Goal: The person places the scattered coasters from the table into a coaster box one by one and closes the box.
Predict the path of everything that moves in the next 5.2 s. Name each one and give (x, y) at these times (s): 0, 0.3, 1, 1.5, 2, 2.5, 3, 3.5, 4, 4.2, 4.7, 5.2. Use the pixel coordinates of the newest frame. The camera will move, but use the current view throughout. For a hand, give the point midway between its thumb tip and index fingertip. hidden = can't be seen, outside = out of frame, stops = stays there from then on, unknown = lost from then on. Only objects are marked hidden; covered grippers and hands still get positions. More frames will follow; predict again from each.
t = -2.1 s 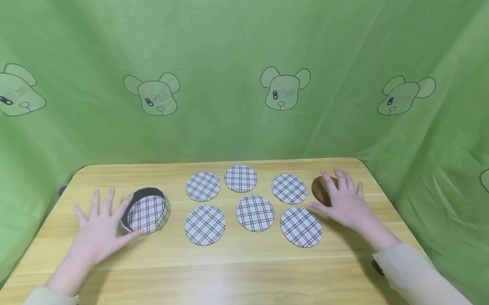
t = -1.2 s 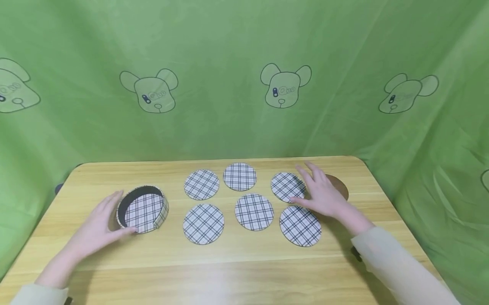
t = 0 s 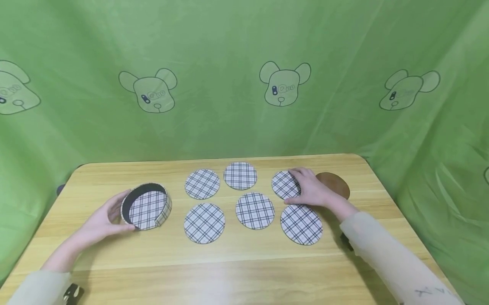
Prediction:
round plaid coaster: (288, 186) (288, 185) (287, 185) (281, 180) (267, 176) (245, 174) (222, 176) (199, 182) (178, 190) (168, 194) (153, 201) (149, 204)
right hand: (297, 184) (298, 183) (298, 183) (292, 179) (279, 176) (258, 173) (235, 174) (213, 181) (192, 188) (183, 192) (169, 198) (165, 200)

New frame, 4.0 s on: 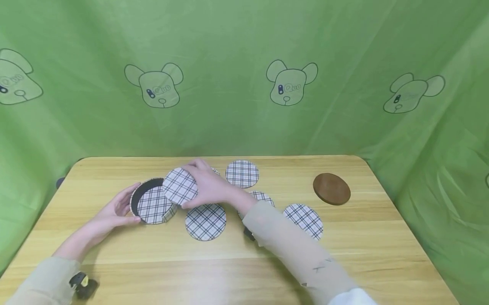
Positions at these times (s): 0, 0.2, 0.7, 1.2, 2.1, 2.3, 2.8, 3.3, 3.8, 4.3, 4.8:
round plaid coaster: (180, 186) (170, 191) (155, 197) (151, 200) (150, 203) (150, 203) (156, 204) stops
right hand: (195, 185) (186, 189) (172, 195) (167, 197) (166, 199) (166, 199) (170, 193) (189, 181) (208, 169) (229, 164) (239, 168)

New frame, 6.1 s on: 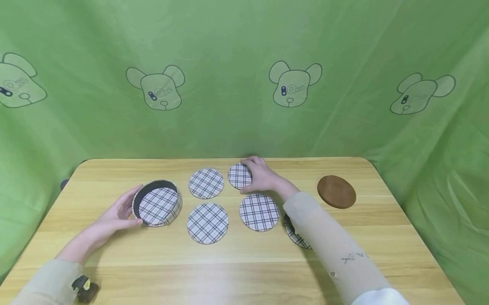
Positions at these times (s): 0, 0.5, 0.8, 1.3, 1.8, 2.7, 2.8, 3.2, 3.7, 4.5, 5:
round plaid coaster: (243, 176) (243, 176) (243, 177) (243, 177) (241, 175) (221, 174) (219, 174) (204, 177) (187, 183) (163, 191) (156, 197)
right hand: (253, 175) (254, 175) (254, 176) (254, 176) (252, 174) (234, 173) (232, 173) (219, 176) (202, 182) (179, 188) (173, 194)

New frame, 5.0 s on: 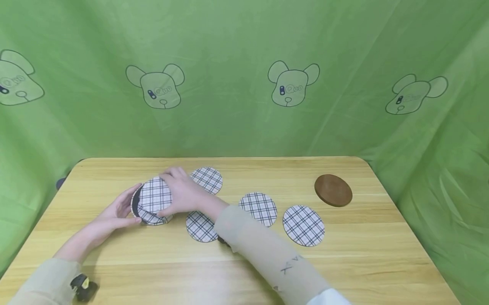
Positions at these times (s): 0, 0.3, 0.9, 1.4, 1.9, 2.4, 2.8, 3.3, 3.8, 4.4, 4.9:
right hand: (172, 193) (171, 194) (167, 199) (166, 199) (166, 199) (167, 196) (173, 191) (185, 185) (200, 181) (211, 179) (214, 182)

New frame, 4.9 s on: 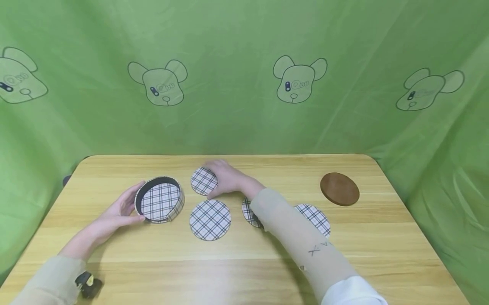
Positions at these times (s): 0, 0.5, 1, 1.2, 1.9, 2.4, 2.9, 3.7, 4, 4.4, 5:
round plaid coaster: (206, 181) (206, 181) (205, 181) (205, 180) (196, 177) (187, 179) (171, 183) (156, 198) (155, 200) stops
right hand: (218, 180) (218, 181) (218, 180) (218, 179) (210, 175) (202, 178) (187, 181) (172, 196) (171, 198) stops

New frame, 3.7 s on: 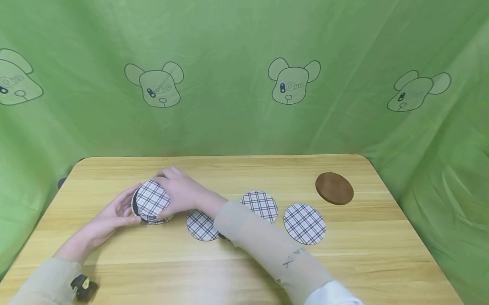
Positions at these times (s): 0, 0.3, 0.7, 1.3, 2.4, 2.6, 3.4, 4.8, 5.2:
right hand: (169, 196) (167, 199) (166, 200) (165, 200) (176, 197) (183, 197) (205, 211) (218, 220) (219, 220)

